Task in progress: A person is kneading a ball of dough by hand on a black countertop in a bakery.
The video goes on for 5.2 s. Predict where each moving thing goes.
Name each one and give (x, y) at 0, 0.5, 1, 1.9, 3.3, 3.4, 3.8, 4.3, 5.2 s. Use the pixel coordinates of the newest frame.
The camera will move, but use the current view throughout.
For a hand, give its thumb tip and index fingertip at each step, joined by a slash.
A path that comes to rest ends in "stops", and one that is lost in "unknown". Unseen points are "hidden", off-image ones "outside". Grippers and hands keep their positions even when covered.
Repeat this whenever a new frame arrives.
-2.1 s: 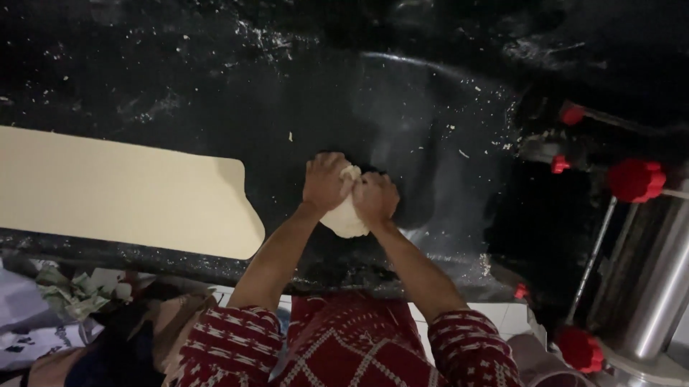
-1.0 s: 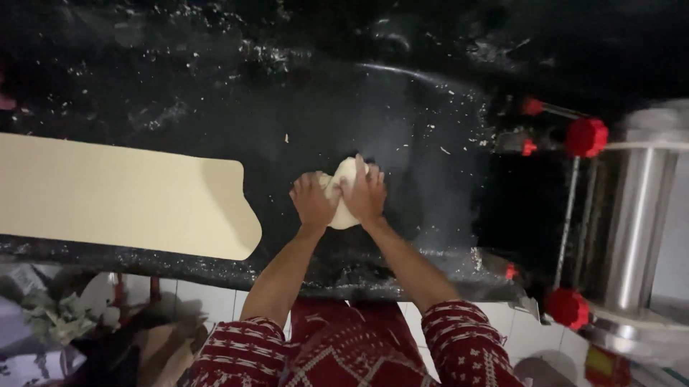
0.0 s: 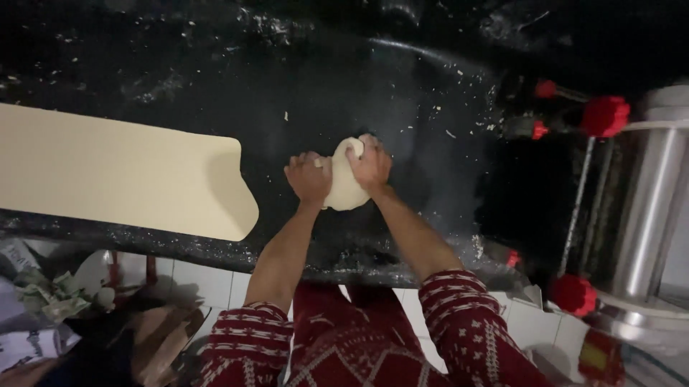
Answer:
pale ball of dough: (344, 177) (335, 205) (334, 196) (329, 186) (347, 171) (346, 171) (340, 164) (338, 171) (306, 146)
left hand: (319, 160)/(318, 164) (308, 185)/(301, 186) (328, 174)/(322, 187) (300, 180)/(311, 184) (332, 140)/(334, 151) (330, 140)/(333, 150) (322, 121)/(325, 137) (320, 115)/(323, 129) (285, 128)/(294, 136)
right hand: (347, 147)/(360, 141) (334, 207)/(349, 202) (339, 192)/(343, 175) (343, 168)/(333, 164) (355, 159)/(358, 161) (360, 155)/(359, 162) (360, 148)/(360, 156) (353, 172)/(360, 174) (304, 115)/(306, 114)

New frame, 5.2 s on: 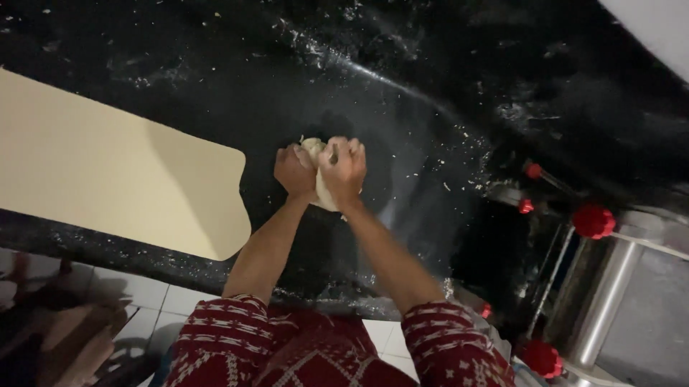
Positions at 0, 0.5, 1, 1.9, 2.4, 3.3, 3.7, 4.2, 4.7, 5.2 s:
pale ball of dough: (320, 174) (335, 176) (355, 172) (348, 162) (341, 194) (349, 216) (347, 207) (347, 196) (371, 206) (368, 201)
left hand: (296, 148)/(301, 156) (306, 147)/(311, 159) (348, 146)/(350, 166) (340, 107)/(338, 116) (327, 169)/(328, 166) (347, 196)/(340, 192) (331, 184)/(330, 200) (324, 167)/(322, 175) (379, 201)/(372, 184) (380, 185)/(366, 184)
right hand: (331, 148)/(335, 148) (351, 137)/(349, 133) (352, 135)/(354, 134) (369, 119)/(368, 115) (363, 176)/(356, 165) (358, 191)/(356, 187) (359, 191)/(355, 193) (371, 159)/(365, 164) (392, 181)/(383, 180) (381, 180)/(375, 178)

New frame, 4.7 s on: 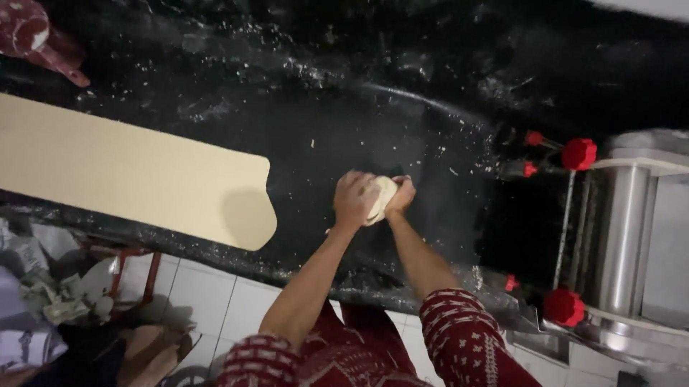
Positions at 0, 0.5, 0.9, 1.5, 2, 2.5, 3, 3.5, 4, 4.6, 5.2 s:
pale ball of dough: (378, 198) (371, 190) (364, 190) (359, 184) (373, 183) (376, 202) (368, 214) (362, 200) (355, 195) (366, 188) (354, 187)
left hand: (376, 183)/(369, 171) (376, 170)/(364, 172) (355, 158)/(354, 170) (354, 147)/(352, 159) (354, 156)/(359, 165) (393, 209)/(382, 181) (375, 195)/(363, 190) (357, 174)/(357, 182) (348, 152)/(349, 155) (356, 164)/(353, 158) (339, 142)/(340, 159)
right hand: (399, 177)/(391, 179) (384, 174)/(379, 173) (378, 163)/(377, 163) (371, 155)/(371, 157) (383, 144)/(385, 157) (401, 166)/(392, 172) (383, 183)/(383, 181) (379, 175)/(374, 178) (378, 157)/(373, 172) stops

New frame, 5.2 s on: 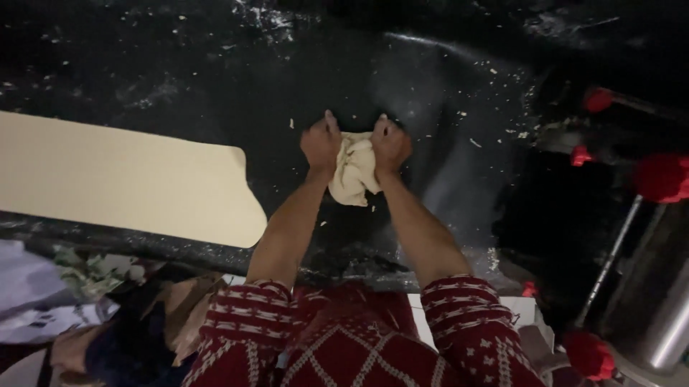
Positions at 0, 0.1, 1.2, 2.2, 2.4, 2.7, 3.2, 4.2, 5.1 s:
pale ball of dough: (354, 168) (357, 168) (356, 185) (356, 176) (360, 184) (365, 189) (367, 178) (359, 160) (351, 182)
left hand: (330, 114)/(334, 135) (334, 111)/(335, 132) (347, 169)/(338, 164) (343, 177)/(319, 159) (355, 197)/(316, 169) (372, 190)/(342, 171) (366, 151)/(351, 142) (337, 115)/(334, 128) (327, 151)/(330, 157)
right hand: (382, 117)/(380, 135) (383, 116)/(382, 133) (364, 158)/(369, 141) (362, 112)/(358, 125) (381, 120)/(370, 130) (381, 152)/(373, 145) (375, 142)/(373, 137) (358, 176)/(371, 163) (345, 212)/(351, 176)

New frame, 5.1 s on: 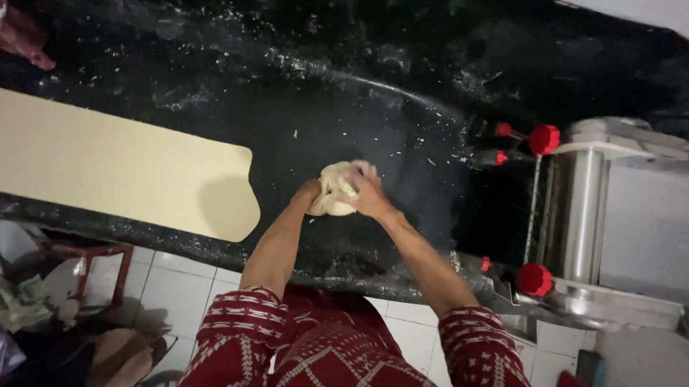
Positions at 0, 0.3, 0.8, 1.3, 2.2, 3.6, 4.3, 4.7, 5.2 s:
pale ball of dough: (336, 189) (335, 185) (335, 173) (327, 170) (320, 162) (323, 162) (327, 151) (331, 159) (333, 152)
left hand: (315, 171)/(315, 181) (322, 175)/(309, 172) (328, 161)/(321, 161) (310, 145)/(309, 155) (301, 206)/(296, 177) (316, 152)/(304, 143) (316, 134)/(303, 130) (331, 162)/(316, 146) (335, 146)/(315, 133)
right hand: (335, 195)/(341, 169) (341, 175)/(343, 162) (340, 144)/(341, 144) (334, 131)/(333, 134) (323, 133)/(330, 140) (326, 126)/(330, 135) (333, 113)/(338, 123) (346, 128)/(348, 131) (344, 123)/(342, 131)

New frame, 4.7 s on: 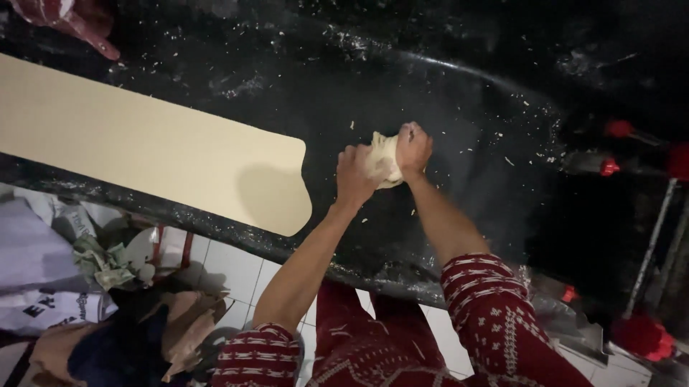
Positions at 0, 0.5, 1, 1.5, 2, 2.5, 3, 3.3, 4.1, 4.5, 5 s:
pale ball of dough: (384, 160) (387, 151) (386, 142) (390, 129) (390, 123) (383, 125) (385, 121) (390, 123) (392, 114) (386, 107) (385, 106)
left hand: (385, 165)/(370, 147) (391, 146)/(369, 130) (391, 123)/(371, 118) (390, 92)/(381, 88) (382, 87)/(371, 97) (376, 81)/(369, 98) (395, 130)/(377, 99) (388, 106)/(375, 90) (368, 97)/(364, 100) (358, 96)/(359, 102) (355, 85)/(356, 94)
right hand: (404, 124)/(406, 125) (402, 117)/(399, 126) (400, 97)/(396, 111) (400, 75)/(395, 102) (399, 117)/(407, 105) (401, 108)/(400, 119) (399, 102)/(401, 112) (401, 99)/(401, 112) (388, 126)/(414, 105) (408, 87)/(410, 82) (409, 82)/(409, 87)

